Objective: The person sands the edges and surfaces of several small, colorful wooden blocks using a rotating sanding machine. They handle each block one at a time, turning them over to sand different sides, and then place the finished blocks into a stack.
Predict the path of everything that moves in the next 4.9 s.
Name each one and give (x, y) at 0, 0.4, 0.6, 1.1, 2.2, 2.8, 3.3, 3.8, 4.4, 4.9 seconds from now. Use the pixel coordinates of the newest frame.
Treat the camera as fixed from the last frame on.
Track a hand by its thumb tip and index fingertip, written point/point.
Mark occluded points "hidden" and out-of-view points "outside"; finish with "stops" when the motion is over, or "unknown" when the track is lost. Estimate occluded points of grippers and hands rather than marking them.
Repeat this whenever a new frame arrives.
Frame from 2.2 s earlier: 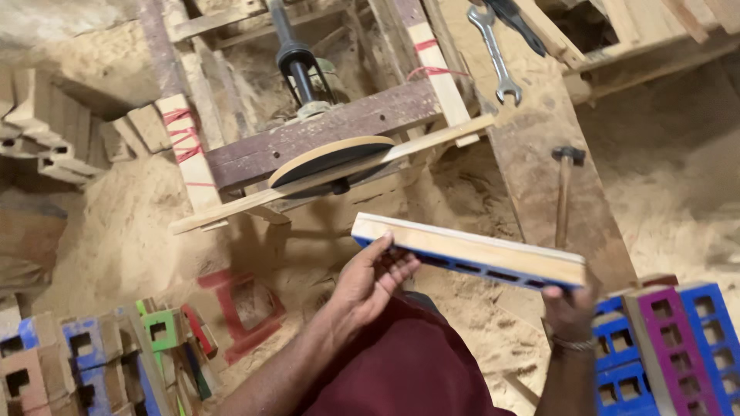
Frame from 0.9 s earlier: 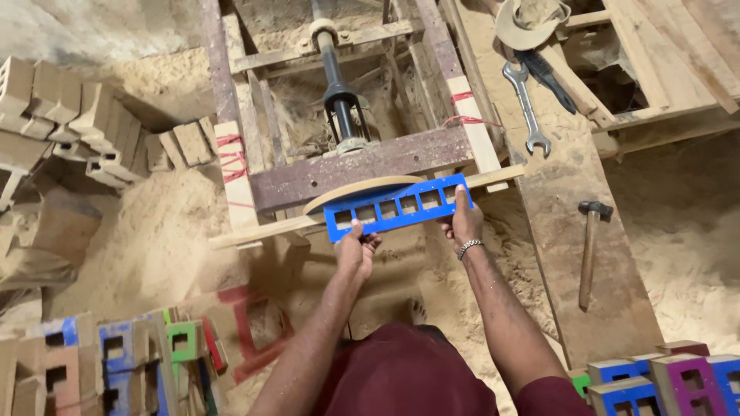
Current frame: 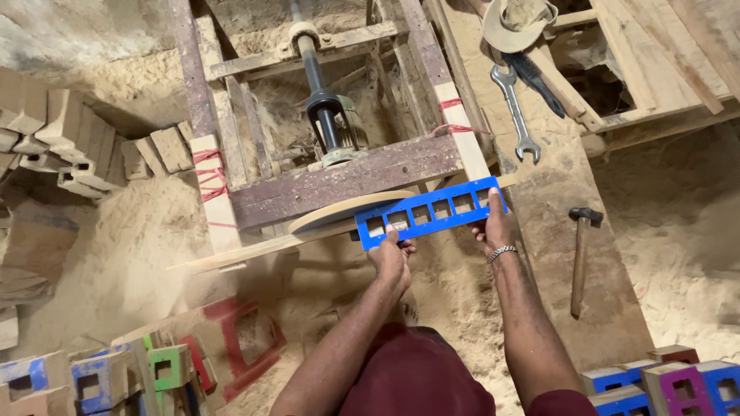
blue wooden block with square windows: (430, 211) (451, 208) (465, 204) (556, 344) outside outside outside stops
red wooden block with square windows: hidden hidden hidden hidden outside outside outside outside (411, 336) (332, 309)
left hand: (392, 227)/(395, 229) (410, 221)/(413, 224) (425, 214)/(425, 217) (415, 339)/(420, 306) (517, 377)/(512, 368) (540, 351)/(549, 323) (489, 341)/(488, 321) (459, 351)/(454, 331) (347, 326)/(351, 315) (269, 320)/(279, 306)
right hand: (494, 189)/(482, 206) (514, 185)/(500, 203) (529, 179)/(514, 198) (664, 368)/(644, 322) outside outside outside outside (382, 355)/(377, 332) (426, 277)/(398, 291)

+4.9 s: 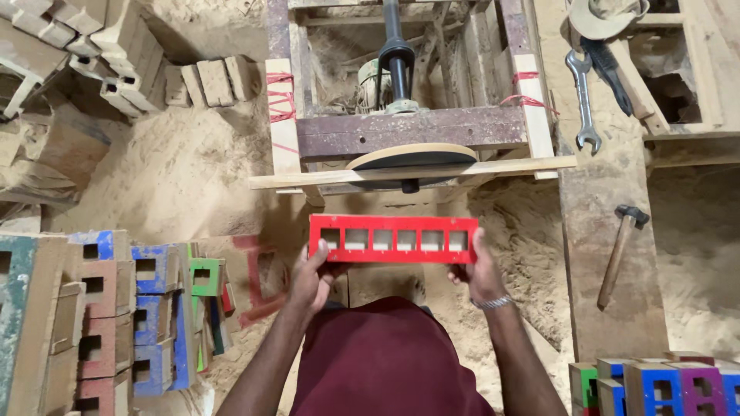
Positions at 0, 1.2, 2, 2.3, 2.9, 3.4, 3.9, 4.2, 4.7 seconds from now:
red wooden block with square windows: (393, 238) (364, 176) (435, 173) (460, 172) (502, 174) (514, 237) (419, 238) (367, 195) (370, 182)
left hand: (320, 242)/(328, 233) (313, 192)/(322, 189) (384, 192)/(387, 188) (408, 191)/(410, 188) (452, 189)/(451, 185) (439, 249)/(446, 238) (354, 248)/(363, 235) (320, 208)/(329, 205) (322, 196)/(330, 196)
right hand: (484, 230)/(449, 242) (439, 174)/(431, 171) (505, 171)/(491, 172) (531, 166)/(511, 172) (572, 167)/(552, 180) (602, 249)/(573, 234) (507, 247)/(477, 243) (444, 186)/(428, 203) (445, 175)/(429, 182)

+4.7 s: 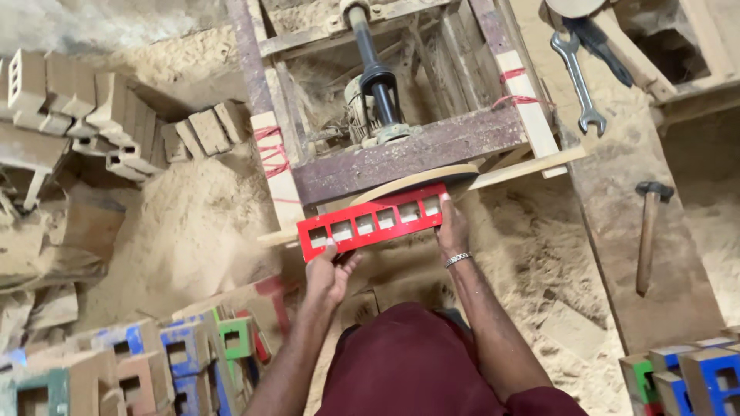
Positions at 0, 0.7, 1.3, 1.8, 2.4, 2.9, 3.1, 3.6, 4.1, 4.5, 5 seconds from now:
red wooden block with square windows: (373, 222) (430, 202) (479, 190) (516, 211) (458, 301) (412, 278) (407, 275) (420, 269) (442, 264) (455, 257) (477, 251)
left hand: (329, 242)/(337, 238) (391, 225)/(394, 220) (439, 210)/(442, 210) (451, 239)/(458, 231) (448, 313)/(445, 286) (395, 252)/(403, 248) (391, 253)/(399, 253) (405, 246)/(408, 248) (429, 241)/(432, 246) (442, 234)/(442, 238) (462, 229)/(458, 229)
right hand: (447, 196)/(433, 203) (510, 176)/(498, 174) (559, 164)/(539, 174) (615, 196)/(586, 202) (477, 294)/(484, 258) (417, 230)/(405, 234) (407, 227)/(398, 236) (424, 225)/(418, 236) (448, 219)/(441, 231) (461, 211)/(454, 225) (484, 205)/(473, 213)

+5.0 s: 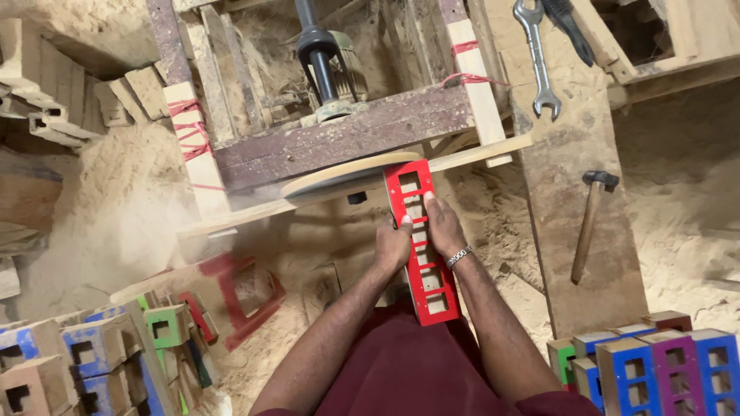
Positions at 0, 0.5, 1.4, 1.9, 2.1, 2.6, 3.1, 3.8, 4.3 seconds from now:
red wooden block with square windows: (422, 243) (444, 258) (350, 273) (353, 269) (364, 263) (398, 255) (422, 242) (345, 289) (275, 238)
left hand: (408, 219)/(407, 218) (437, 273)/(425, 237) (330, 246)/(342, 245) (334, 241)/(343, 240) (345, 237)/(352, 239) (379, 227)/(382, 228) (406, 218)/(411, 220) (298, 309)/(294, 285) (246, 255)/(240, 244)
right hand: (431, 196)/(421, 202) (466, 249)/(454, 230) (351, 226)/(343, 233) (356, 220)/(352, 230) (369, 217)/(365, 223) (408, 210)/(399, 215) (431, 198)/(418, 205) (421, 298)/(440, 251) (352, 217)/(345, 234)

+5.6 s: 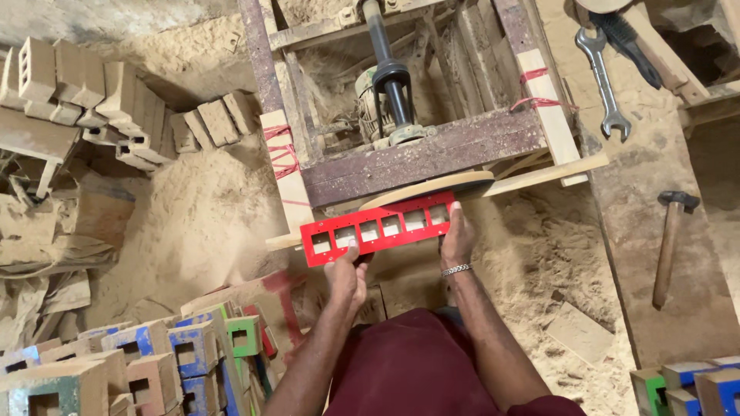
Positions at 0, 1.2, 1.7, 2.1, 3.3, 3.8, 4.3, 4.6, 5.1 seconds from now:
red wooden block with square windows: (378, 228) (422, 215) (441, 213) (460, 206) (563, 289) (531, 344) (483, 330) (496, 318) (448, 299)
left hand: (354, 245)/(350, 239) (399, 230)/(395, 225) (418, 228)/(415, 227) (436, 223)/(435, 225) (490, 298)/(491, 287) (455, 364)/(451, 323) (419, 333)/(378, 299) (473, 336)/(460, 294) (428, 270)/(436, 264)
right hand: (459, 206)/(452, 204) (507, 192)/(490, 191) (526, 189)/(509, 188) (545, 184)/(526, 186) (673, 301)/(632, 248) (647, 381)/(615, 298) (545, 353)/(566, 315) (492, 347)/(521, 298) (455, 256)/(437, 255)

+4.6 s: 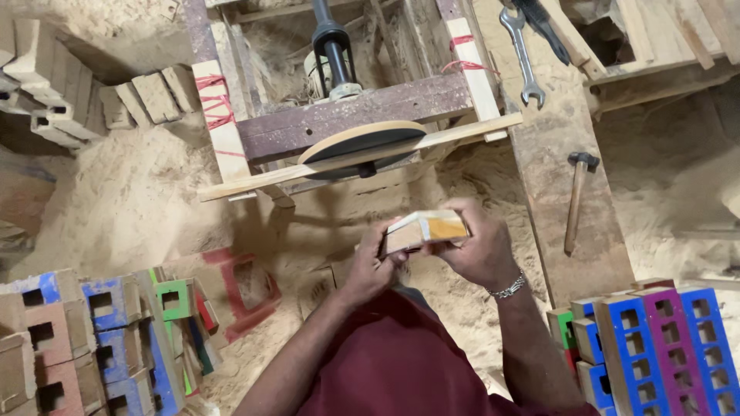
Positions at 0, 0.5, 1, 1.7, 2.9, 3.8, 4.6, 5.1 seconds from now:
red wooden block with square windows: (425, 230) (392, 239) (363, 227) (392, 220) (447, 207) (365, 226) (383, 219) (406, 214)
left hand: (408, 256)/(397, 217) (372, 211)/(381, 209) (345, 201)/(354, 204) (375, 191)/(381, 195) (438, 193)/(429, 185) (344, 197)/(354, 201) (367, 193)/(370, 198) (390, 188)/(396, 196)
right hand: (419, 248)/(445, 202) (397, 196)/(382, 200) (363, 181)/(362, 193) (395, 176)/(391, 191) (461, 178)/(449, 180) (365, 181)/(363, 197) (390, 177)/(387, 191) (414, 174)/(408, 184)

